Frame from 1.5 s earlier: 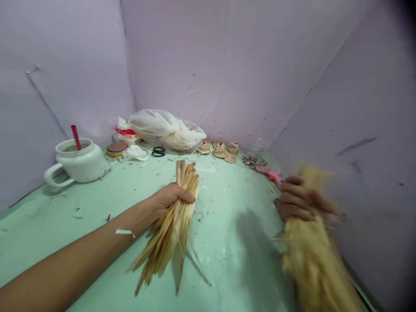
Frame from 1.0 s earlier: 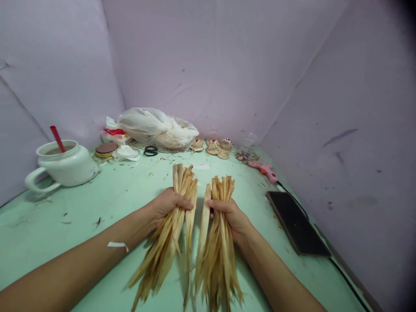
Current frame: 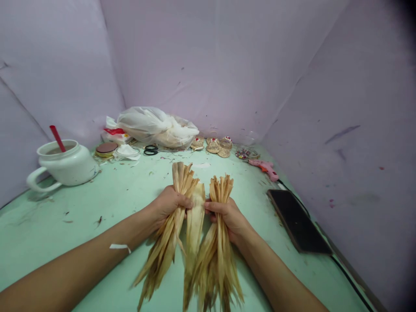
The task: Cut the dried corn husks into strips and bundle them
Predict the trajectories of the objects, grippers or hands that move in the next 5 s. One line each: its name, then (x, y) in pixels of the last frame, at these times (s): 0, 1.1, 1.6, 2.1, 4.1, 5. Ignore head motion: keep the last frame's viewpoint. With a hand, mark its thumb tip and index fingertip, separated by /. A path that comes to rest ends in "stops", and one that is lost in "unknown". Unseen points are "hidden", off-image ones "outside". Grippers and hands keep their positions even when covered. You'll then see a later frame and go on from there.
bunch of dried corn husks: (171, 227) (175, 231) (167, 215) (169, 219) hidden (176, 229)
bundle of corn husk strips: (219, 238) (215, 241) (268, 220) (257, 227) (224, 237) (216, 240)
left hand: (195, 208)/(199, 198) (198, 214)/(201, 202) (188, 196)/(185, 193) (189, 202)/(190, 195) unknown
right hand: (203, 205)/(206, 202) (200, 214)/(201, 205) (260, 185)/(263, 178) (248, 186)/(243, 179) (216, 196)/(212, 190) (200, 206)/(204, 204)

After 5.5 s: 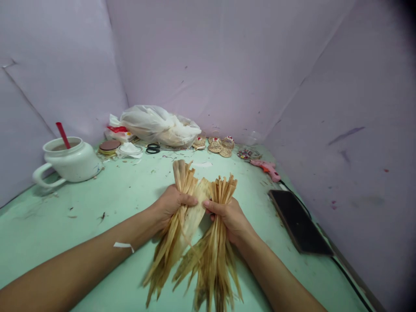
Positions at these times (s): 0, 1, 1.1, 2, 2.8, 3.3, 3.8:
bunch of dried corn husks: (174, 225) (177, 228) (177, 228) (160, 200) (173, 225) (182, 225) (175, 228)
bundle of corn husk strips: (216, 238) (217, 236) (217, 236) (257, 215) (224, 232) (217, 232) (216, 235)
left hand: (202, 206)/(204, 196) (203, 209)/(203, 198) (203, 209)/(203, 198) (179, 181)/(179, 179) (199, 202)/(201, 199) (203, 210)/(207, 204) (201, 207)/(200, 200)
right hand: (202, 202)/(208, 201) (203, 208)/(205, 202) (204, 209)/(206, 205) (254, 188)/(256, 181) (218, 190)/(217, 193) (202, 201)/(208, 204) (205, 198)/(209, 201)

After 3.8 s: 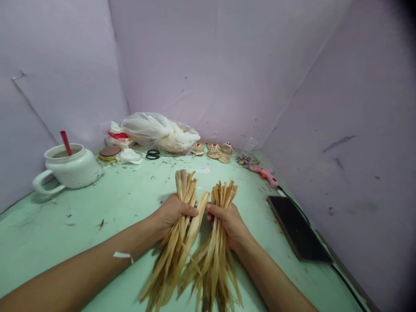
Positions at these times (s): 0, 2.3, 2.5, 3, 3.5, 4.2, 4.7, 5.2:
bunch of dried corn husks: (176, 236) (175, 231) (176, 235) (175, 232) (172, 233) (176, 237) (172, 229) (167, 223)
bundle of corn husk strips: (216, 243) (221, 242) (214, 245) (214, 244) (215, 244) (212, 247) (232, 238) (280, 229)
left hand: (201, 214)/(201, 206) (201, 207)/(201, 201) (205, 212)/(208, 206) (200, 216)/(203, 206) (201, 214)/(202, 203) (197, 220)/(199, 209) (195, 209)/(190, 205) (189, 203)/(184, 198)
right hand: (205, 205)/(209, 208) (213, 205)/(216, 200) (198, 215)/(200, 208) (200, 217)/(201, 208) (202, 215)/(204, 209) (201, 218)/(201, 210) (225, 207)/(227, 199) (274, 191)/(268, 183)

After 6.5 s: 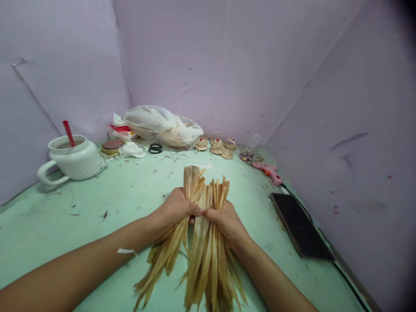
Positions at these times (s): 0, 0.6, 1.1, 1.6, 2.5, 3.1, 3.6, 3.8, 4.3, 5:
bunch of dried corn husks: (177, 231) (176, 229) (176, 229) (142, 191) (175, 224) (177, 222) (182, 225) (184, 222) (182, 229) (182, 229)
bundle of corn husk strips: (213, 243) (214, 242) (211, 239) (256, 218) (220, 235) (219, 232) (219, 233) (217, 232) (215, 240) (218, 236)
left hand: (203, 213)/(199, 208) (199, 213)/(198, 207) (202, 214)/(200, 209) (166, 169)/(169, 161) (203, 212)/(207, 199) (202, 205)/(205, 195) (206, 206)/(201, 203) (209, 207)/(204, 206) (204, 209)/(203, 208) (208, 212)/(205, 208)
right hand: (200, 215)/(194, 206) (201, 214)/(197, 204) (201, 214)/(197, 207) (248, 192)/(252, 188) (213, 200)/(206, 198) (213, 202)/(212, 195) (211, 199)/(214, 202) (204, 203)/(206, 204) (202, 207)/(204, 208) (206, 201)/(210, 202)

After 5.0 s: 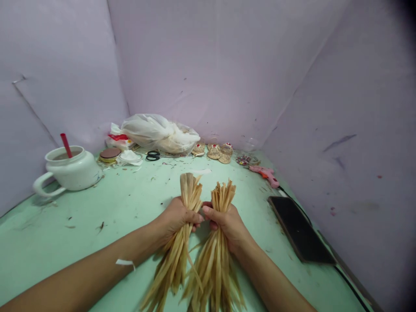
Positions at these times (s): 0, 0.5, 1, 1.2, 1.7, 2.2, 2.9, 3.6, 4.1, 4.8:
bunch of dried corn husks: (179, 238) (181, 238) (174, 237) (176, 236) (178, 230) (178, 232) (173, 236) (175, 240) (175, 241) (166, 225)
bundle of corn husk strips: (216, 244) (217, 242) (219, 240) (218, 239) (216, 237) (215, 240) (214, 245) (212, 248) (213, 248) (259, 236)
left hand: (205, 220)/(202, 215) (210, 218)/(208, 213) (206, 218)/(201, 214) (205, 217)/(199, 214) (200, 213)/(199, 210) (201, 213)/(196, 209) (196, 214)/(192, 213) (199, 216)/(194, 214) (200, 218)/(196, 213) (191, 204)/(185, 198)
right hand: (203, 208)/(207, 209) (203, 208)/(207, 209) (211, 203)/(218, 199) (208, 203)/(214, 201) (204, 210)/(206, 208) (202, 211)/(202, 207) (201, 215)/(205, 212) (200, 214)/(201, 205) (201, 217)/(199, 208) (250, 198)/(250, 191)

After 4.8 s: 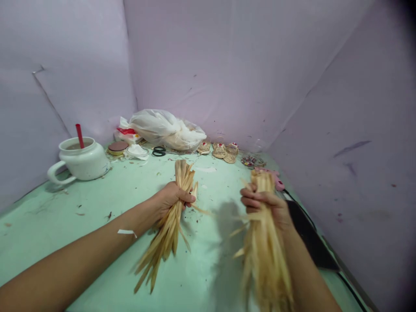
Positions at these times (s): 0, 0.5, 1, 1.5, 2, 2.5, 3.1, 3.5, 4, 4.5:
bunch of dried corn husks: (172, 218) (177, 228) (179, 231) (179, 230) (179, 232) (179, 230) (178, 231) (178, 228) (183, 233) (183, 232)
bundle of corn husk strips: (264, 236) (219, 244) (223, 242) (223, 244) (222, 244) (226, 242) (224, 244) (232, 239) (225, 241) (222, 243)
left hand: (196, 200)/(191, 194) (207, 208)/(204, 203) (204, 208)/(207, 206) (204, 210)/(205, 204) (208, 213)/(203, 208) (203, 205)/(199, 206) (203, 206)/(199, 207) (203, 203)/(196, 201) (213, 214)/(210, 205) (210, 212)/(209, 203)
right hand: (257, 198)/(257, 191) (209, 204)/(203, 202) (213, 204)/(214, 205) (212, 209)/(216, 209) (210, 208)/(216, 210) (213, 204)/(216, 203) (210, 212)/(210, 205) (220, 206)/(223, 199) (212, 211)/(211, 206) (206, 211)/(208, 206)

